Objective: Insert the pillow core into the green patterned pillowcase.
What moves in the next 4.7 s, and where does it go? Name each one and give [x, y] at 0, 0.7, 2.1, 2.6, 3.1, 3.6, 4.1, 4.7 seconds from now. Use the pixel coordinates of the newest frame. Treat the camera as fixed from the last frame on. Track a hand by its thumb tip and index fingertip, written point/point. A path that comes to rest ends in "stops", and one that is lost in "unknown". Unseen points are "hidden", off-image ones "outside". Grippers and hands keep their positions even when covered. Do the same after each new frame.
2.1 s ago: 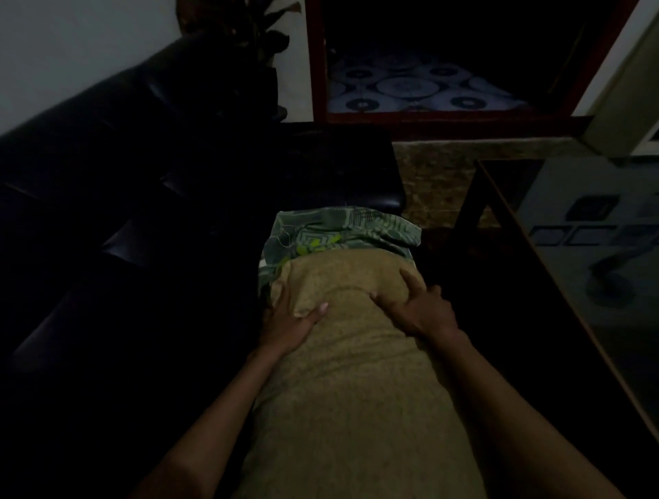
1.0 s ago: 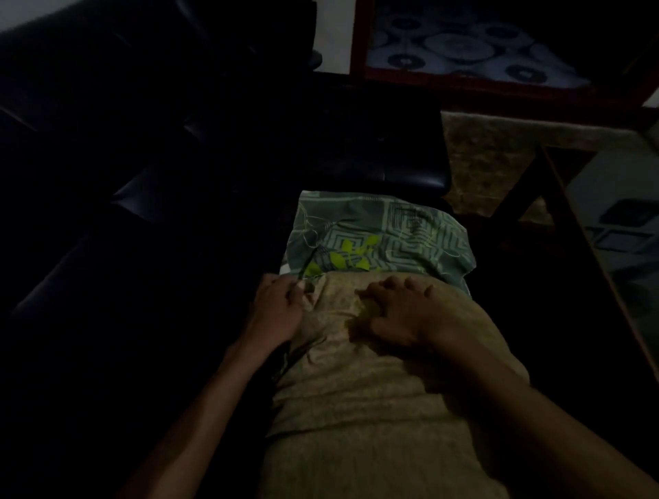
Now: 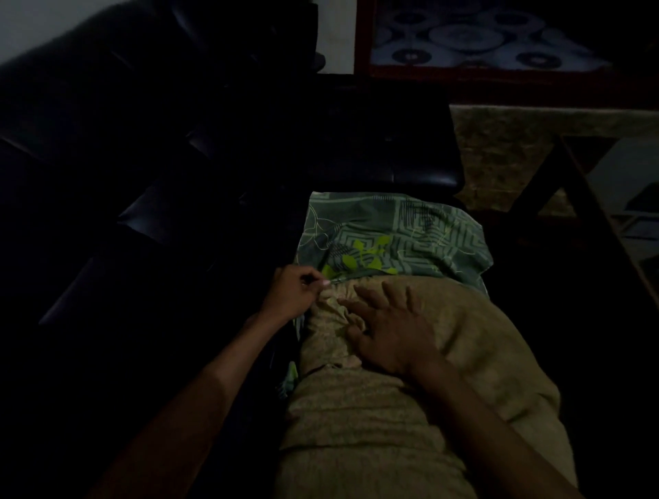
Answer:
tan pillow core: [407, 401] [411, 424] [413, 426] [422, 435] [436, 453] [414, 474] outside [423, 496]
green patterned pillowcase: [391, 239] [405, 251] [390, 247] [426, 257] [427, 277] [410, 290] [411, 300] [400, 292]
left hand: [327, 282]/[327, 284] [377, 313]/[374, 313] [478, 285]/[479, 280] [442, 318]/[462, 305] [364, 322]/[402, 298] [295, 371]/[322, 330] [311, 390]/[316, 380] [325, 382]/[326, 383]
right hand: [351, 325]/[339, 296] [406, 313]/[409, 290] [439, 329]/[480, 301] [483, 326]/[482, 343] [532, 355]/[533, 346] [438, 343]/[434, 313] [448, 364]/[449, 367] [395, 325]/[395, 331]

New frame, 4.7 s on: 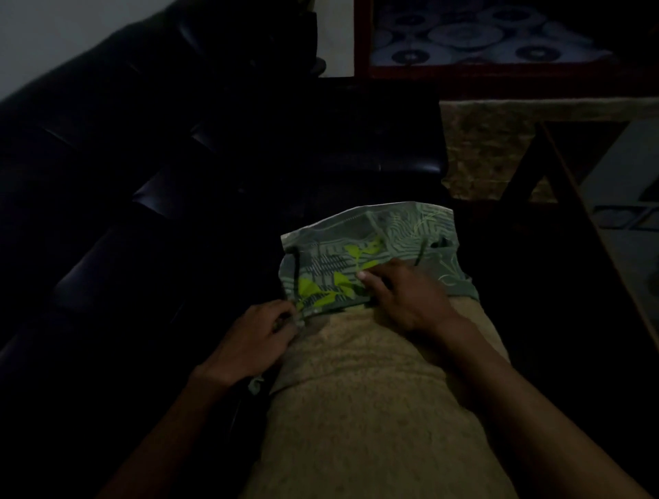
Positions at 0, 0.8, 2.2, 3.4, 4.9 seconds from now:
tan pillow core: [376, 412] [374, 396] [412, 391] [399, 325] [345, 343]
green patterned pillowcase: [366, 252] [358, 261] [389, 255] [429, 133] [380, 180]
left hand: [298, 322]/[300, 326] [302, 291]/[310, 289] [395, 295]/[403, 262] [373, 199]/[374, 199] [359, 256]/[337, 196]
right hand: [356, 275]/[361, 285] [370, 287]/[367, 277] [476, 292]/[478, 298] [424, 194]/[442, 158] [380, 244]/[385, 225]

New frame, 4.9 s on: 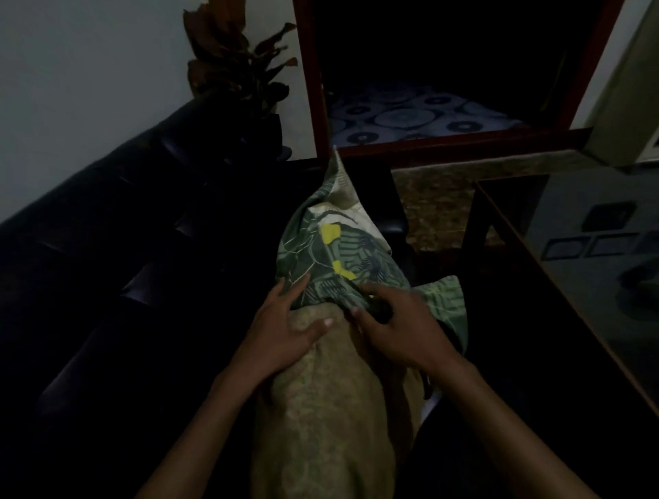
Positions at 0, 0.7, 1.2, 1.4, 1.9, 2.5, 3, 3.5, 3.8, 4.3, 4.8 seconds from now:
tan pillow core: [335, 406] [295, 427] [281, 463] [274, 473] [263, 485] [372, 451] [370, 492] [394, 491] [400, 495] outside outside
green patterned pillowcase: [345, 252] [337, 285] [337, 305] [329, 315] [318, 333] [328, 302] [342, 328] [347, 328] [354, 324] [363, 348] [368, 363]
left hand: [337, 320]/[311, 269] [282, 313]/[279, 296] [271, 318]/[267, 319] [264, 335]/[269, 310] [270, 405]/[260, 346] [300, 358]/[299, 334] [313, 413]/[292, 333] [328, 391]/[344, 383] [383, 381]/[381, 340] [370, 436]/[384, 428] [353, 332]/[348, 311]
right hand: [353, 306]/[356, 289] [337, 341]/[353, 311] [265, 357]/[254, 326] [249, 370]/[244, 332] [326, 435]/[370, 332] [361, 335]/[364, 293] [405, 384]/[391, 369] [442, 367]/[423, 342] [441, 394]/[424, 367] [467, 430]/[431, 398] [388, 327]/[399, 312]

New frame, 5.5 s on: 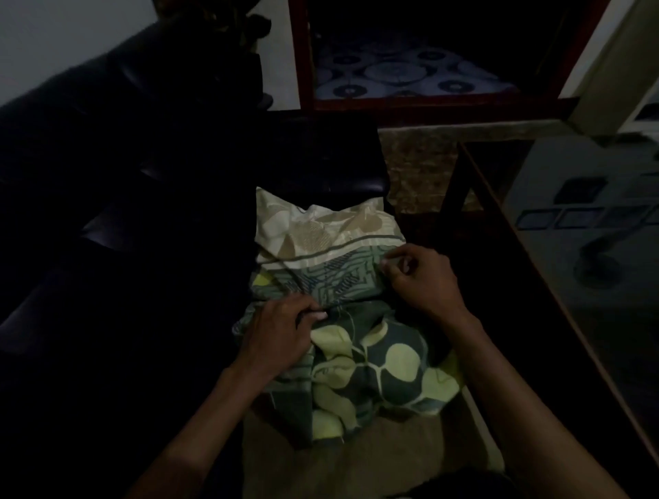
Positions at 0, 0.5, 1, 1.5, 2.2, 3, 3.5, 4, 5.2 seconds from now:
tan pillow core: [371, 458] [381, 458] outside outside outside hidden hidden hidden hidden
green patterned pillowcase: [345, 319] [345, 321] [310, 348] [334, 368] [328, 365] [311, 341] [306, 313] [285, 341] [276, 333]
left hand: [321, 312]/[320, 317] [353, 331]/[338, 291] [261, 309]/[287, 292] [364, 364]/[346, 377] [332, 306]/[318, 323] [294, 264]/[282, 275] [311, 228]/[312, 222] [277, 281]/[267, 287] [270, 228]/[268, 233]
right hand: [381, 263]/[386, 260] [398, 286]/[391, 298] [355, 309]/[365, 329] [397, 310]/[406, 307] [386, 289]/[393, 282] [394, 276]/[401, 280] [348, 251]/[346, 245] [318, 300]/[319, 303] [324, 268]/[321, 272]

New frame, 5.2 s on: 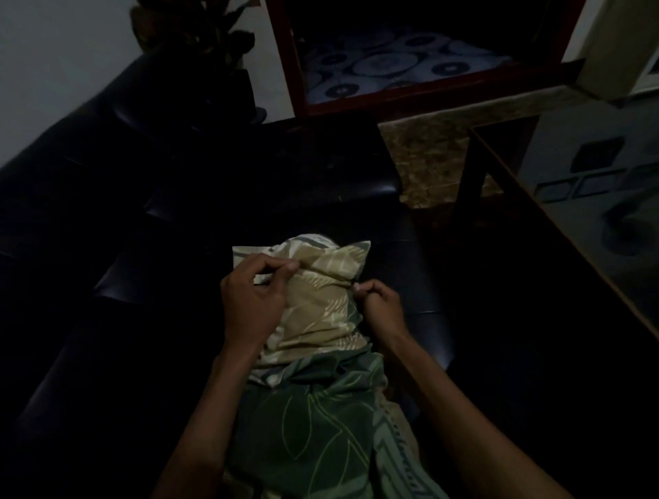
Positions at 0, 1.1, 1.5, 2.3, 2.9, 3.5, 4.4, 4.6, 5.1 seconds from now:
green patterned pillowcase: [314, 376] [313, 370] [315, 374] [314, 363] [311, 360] [318, 367] [350, 347] [342, 353] [352, 358]
left hand: [292, 263]/[291, 269] [290, 288]/[297, 286] [282, 258]/[283, 267] [278, 250]/[279, 268] [313, 228]/[316, 239] [306, 249]/[311, 241] [334, 297]/[322, 294] [327, 308]/[315, 319] [299, 278]/[291, 286]
right hand: [353, 292]/[352, 298] [341, 256]/[341, 255] [338, 242]/[342, 256] [333, 239]/[336, 257] [332, 241]/[336, 254] [362, 292]/[355, 289] [393, 276]/[416, 236] [337, 273]/[339, 259] [358, 287]/[356, 288]

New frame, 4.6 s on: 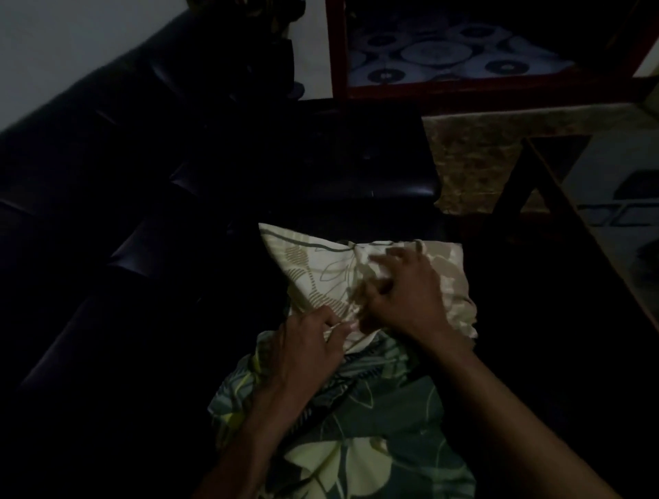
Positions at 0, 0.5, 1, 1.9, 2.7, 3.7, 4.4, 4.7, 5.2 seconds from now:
green patterned pillowcase: [360, 370] [366, 374] [359, 371] [347, 354] [367, 374] [377, 382] [380, 373] [371, 388] [343, 410]
left hand: [352, 320]/[336, 329] [322, 277]/[311, 283] [301, 302]/[304, 321] [274, 296]/[296, 288] [321, 292]/[310, 257] [330, 249]/[349, 260] [352, 267]/[358, 271] [329, 286]/[328, 273] [267, 294]/[291, 304]
right hand: [367, 283]/[370, 266] [385, 300]/[382, 299] [361, 267]/[364, 255] [377, 249]/[375, 229] [407, 259]/[404, 267] [415, 223]/[409, 223] [425, 231]/[419, 242] [418, 269]/[424, 268] [354, 329]/[350, 329]

